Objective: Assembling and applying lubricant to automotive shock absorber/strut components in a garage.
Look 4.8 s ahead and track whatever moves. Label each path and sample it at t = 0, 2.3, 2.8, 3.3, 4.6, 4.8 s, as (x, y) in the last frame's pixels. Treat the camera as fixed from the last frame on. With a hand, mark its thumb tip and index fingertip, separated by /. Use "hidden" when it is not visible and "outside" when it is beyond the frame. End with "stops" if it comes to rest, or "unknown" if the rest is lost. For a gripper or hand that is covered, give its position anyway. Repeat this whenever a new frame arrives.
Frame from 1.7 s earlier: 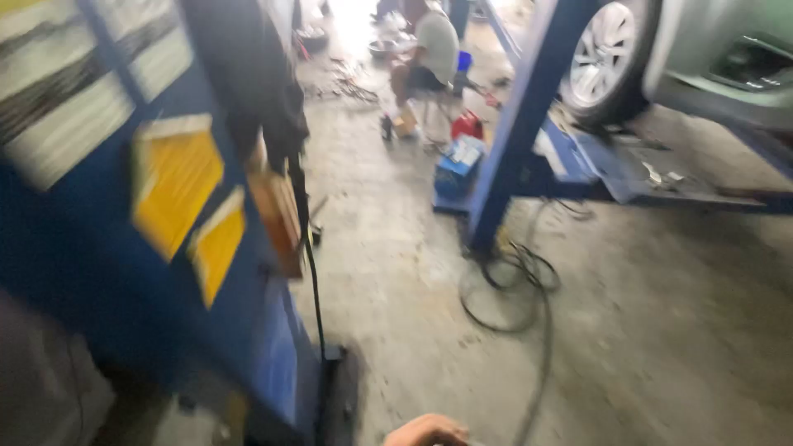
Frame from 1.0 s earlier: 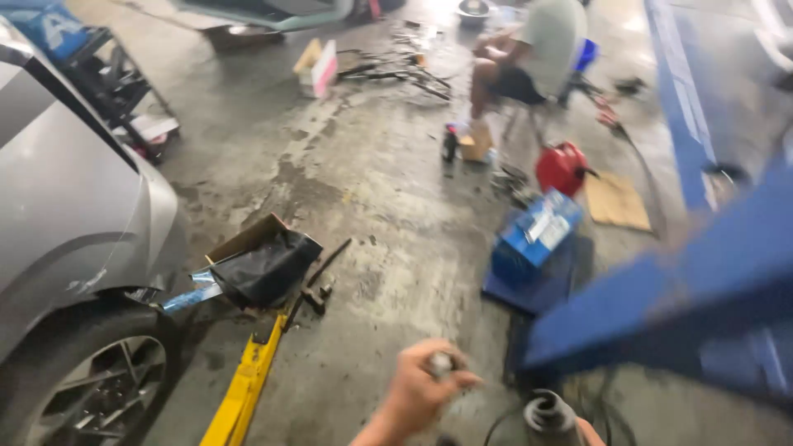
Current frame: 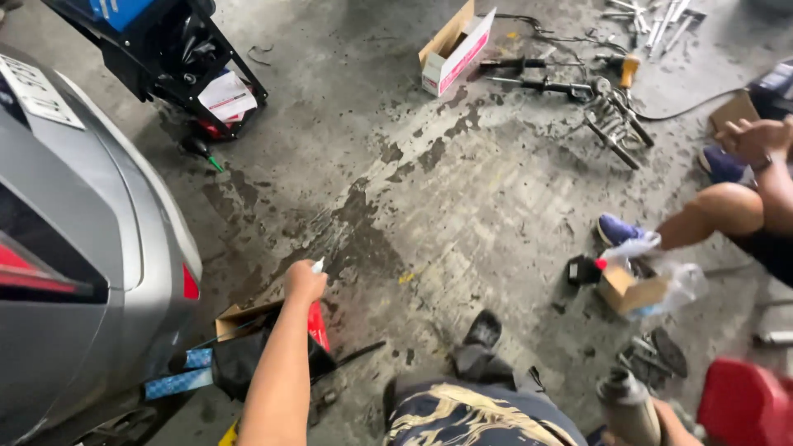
small white squeeze bottle: (317, 266) hidden (517, 62) (513, 41) (559, 20) (556, 20)
grey cylindrical strut dust boot: (627, 406) (572, 84) (548, 120) stops
silver utility knife: hidden (543, 80) (543, 80) (552, 75) (581, 45) (577, 41)
right hand: (628, 426)/(647, 384) (571, 99)/(572, 91) (552, 118)/(551, 113) (539, 78)/(544, 75) (572, 40)/(581, 33) (569, 35)/(577, 28)

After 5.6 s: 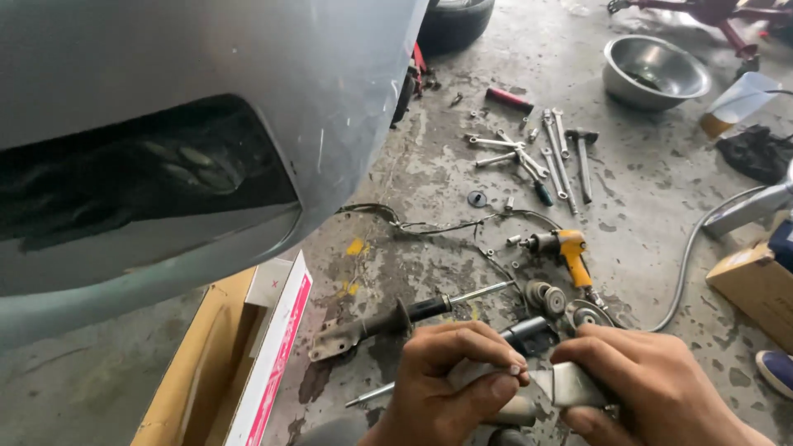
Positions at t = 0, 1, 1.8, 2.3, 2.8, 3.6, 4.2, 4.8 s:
small white squeeze bottle: (481, 373) (474, 384) (466, 353) (472, 358) (461, 360) (460, 364) (457, 363) (446, 356)
silver utility knife: (575, 385) (567, 405) (525, 366) (543, 374) (535, 364) (542, 377) (544, 382) (552, 361)
left hand: (513, 381)/(513, 369) (521, 393)/(506, 377) (501, 352)/(499, 349) (504, 349)/(499, 346) (500, 358)/(494, 355) (494, 358)/(491, 354) (495, 358)/(489, 354) (488, 372)/(438, 253)
right hand: (569, 396)/(565, 350) (561, 431)/(568, 373) (520, 391)/(518, 360) (537, 391)/(526, 355) (525, 382)/(518, 343) (537, 403)/(526, 341) (537, 407)/(527, 348) (552, 369)/(535, 344)

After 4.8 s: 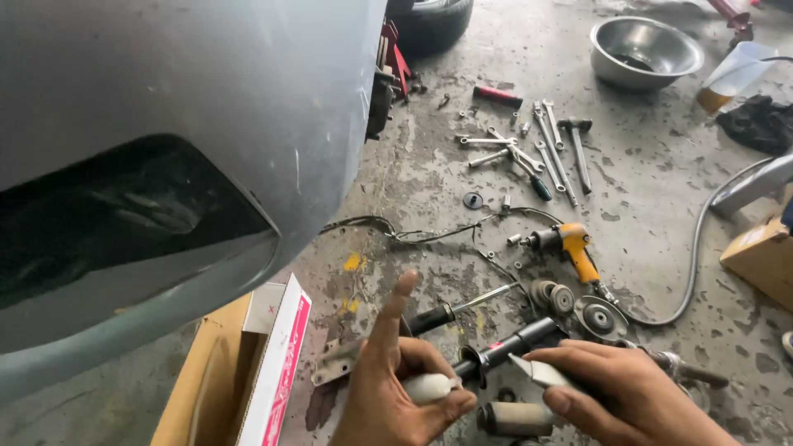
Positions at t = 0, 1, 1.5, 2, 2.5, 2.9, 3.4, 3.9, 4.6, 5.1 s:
small white squeeze bottle: (429, 388) (404, 382) outside outside outside outside (536, 432) (519, 419) outside outside
grey cylindrical strut dust boot: (515, 419) (515, 419) (515, 419) (515, 419) (515, 419) (512, 406) outside (462, 431) outside outside
silver utility knife: (550, 375) outside outside outside outside outside outside outside hidden hidden
black rubber ring: hidden (498, 386) (498, 386) (498, 386) (498, 386) (498, 386) (498, 386) (507, 412) outside outside
left hand: (475, 401)/(413, 274) (430, 390)/(438, 371) outside (467, 341)/(454, 338) (478, 395)/(459, 373) (486, 420)/(489, 394) (455, 440)/(464, 437) outside/(446, 390) outside outside
right hand: (551, 386)/(532, 356) outside outside outside outside outside (521, 431)/(530, 413) (496, 425)/(501, 405) outside outside

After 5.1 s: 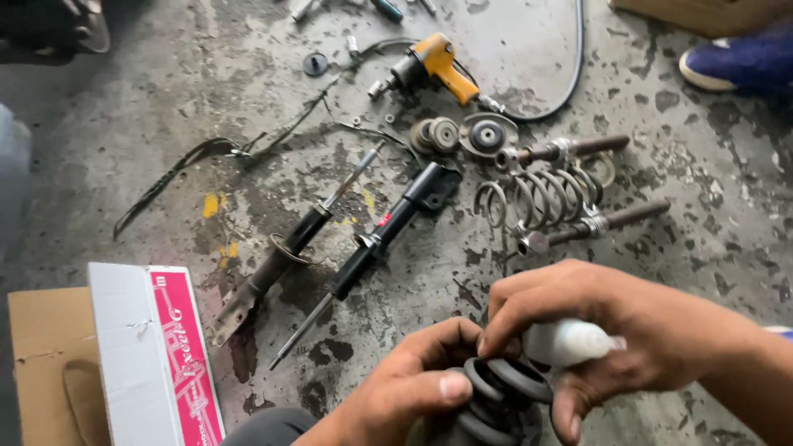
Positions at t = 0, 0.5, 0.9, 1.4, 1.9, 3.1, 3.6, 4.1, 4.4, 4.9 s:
small white squeeze bottle: (572, 342) (513, 311) (531, 367) (524, 358) (522, 348) (498, 325) (516, 351) (522, 342) (516, 322) (511, 304)
grey cylindrical strut dust boot: (477, 415) (418, 419) (421, 423) (435, 432) (424, 435) (409, 384) (404, 386) (424, 388) (423, 413) (426, 423)
black rubber ring: (518, 377) (469, 349) (470, 404) (468, 386) (462, 375) (451, 361) (449, 376) (405, 302) (411, 328) (466, 341)
left hand: (469, 395)/(496, 357) (398, 378)/(452, 311) (415, 423)/(454, 316) (428, 390)/(468, 315) (430, 365)/(464, 306) (442, 401)/(421, 308) (454, 410)/(436, 330) (386, 333)/(409, 293) (397, 338)/(419, 330) (391, 389)/(445, 376)
right hand: (555, 441)/(487, 346) (510, 409)/(448, 328) outside/(444, 381) outside/(442, 364) (500, 439)/(434, 345) (481, 401)/(436, 342) (482, 415)/(439, 341) (489, 418)/(440, 315) (470, 377)/(454, 324) (495, 370)/(445, 330)

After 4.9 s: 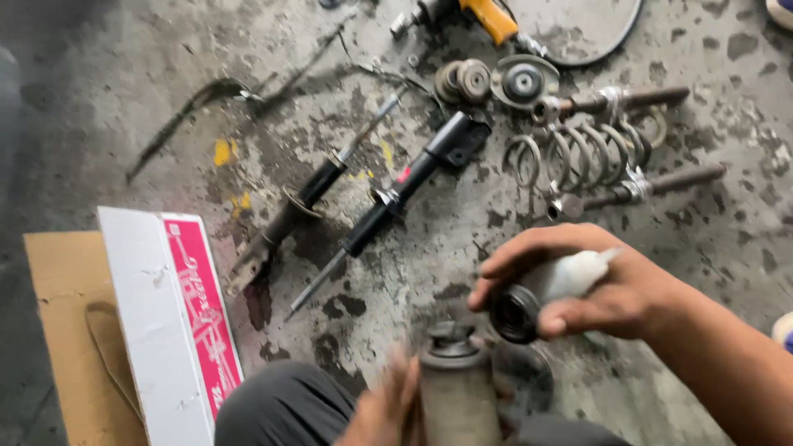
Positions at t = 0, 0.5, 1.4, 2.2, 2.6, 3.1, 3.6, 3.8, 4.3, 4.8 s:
small white squeeze bottle: (572, 275) (630, 261) (595, 302) (606, 314) (613, 314) (597, 303) (573, 290) (577, 292) (579, 299) (591, 290)
grey cylindrical strut dust boot: (458, 394) (503, 373) (485, 391) (489, 386) (491, 389) (493, 398) (477, 396) (473, 396) (457, 397) (455, 394)
black rubber ring: (514, 313) (564, 303) (529, 337) (525, 339) (525, 339) (534, 343) (527, 333) (525, 334) (519, 341) (531, 336)
left hand: (422, 356)/(478, 343) (496, 386)/(525, 324) (497, 401)/(514, 338) (531, 431)/(490, 304) (537, 422)/(495, 325) (499, 402)/(494, 330) (463, 350)/(488, 316) (458, 350)/(484, 317) (437, 359)/(470, 324) (403, 387)/(451, 337)
right hand: (548, 349)/(487, 299) (626, 331)/(554, 274) (576, 376)/(516, 320) (565, 373)/(523, 325) (566, 363)/(519, 320) (576, 376)/(519, 319) (579, 369)/(509, 312) (578, 366)/(506, 309) (572, 385)/(498, 318) (595, 380)/(501, 310)

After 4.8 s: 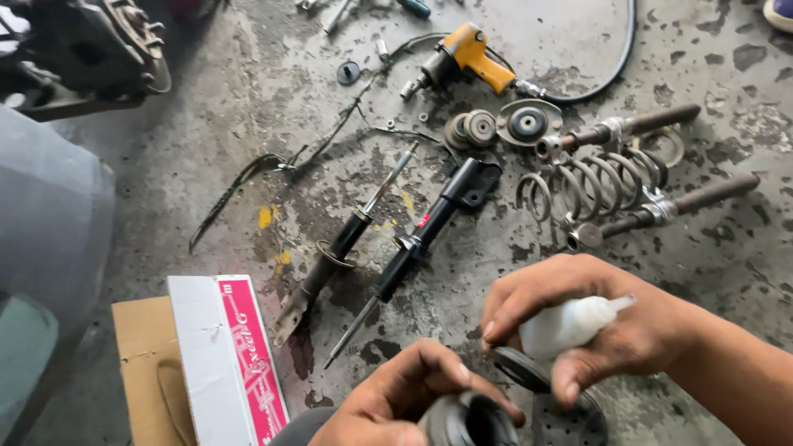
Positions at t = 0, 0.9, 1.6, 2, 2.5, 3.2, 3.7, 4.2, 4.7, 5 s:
small white squeeze bottle: (570, 323) (580, 337) (585, 336) (583, 339) (627, 390) (614, 382) (577, 357) (547, 347) (577, 322) (565, 361)
grey cylindrical strut dust boot: (461, 426) (447, 439) (474, 433) (483, 424) (487, 440) (477, 439) (481, 425) (479, 431) (452, 432) (453, 430)
black rubber ring: (522, 369) (533, 385) (547, 390) (527, 376) (535, 415) (524, 401) (500, 375) (489, 365) (476, 359) (472, 357)
left hand: (411, 420)/(457, 374) outside/(464, 386) outside/(486, 380) (484, 424)/(476, 370) outside/(505, 388) outside/(494, 384) (491, 431)/(488, 333) (469, 361)/(490, 343) (445, 347)/(467, 340) (432, 343)/(458, 334)
right hand: (575, 406)/(498, 346) (586, 419)/(508, 355) (608, 406)/(524, 362) (595, 420)/(517, 356) outside/(518, 398) outside/(514, 390) (534, 413)/(504, 364) (517, 403)/(491, 357) (544, 389)/(513, 341) (511, 391)/(492, 346)

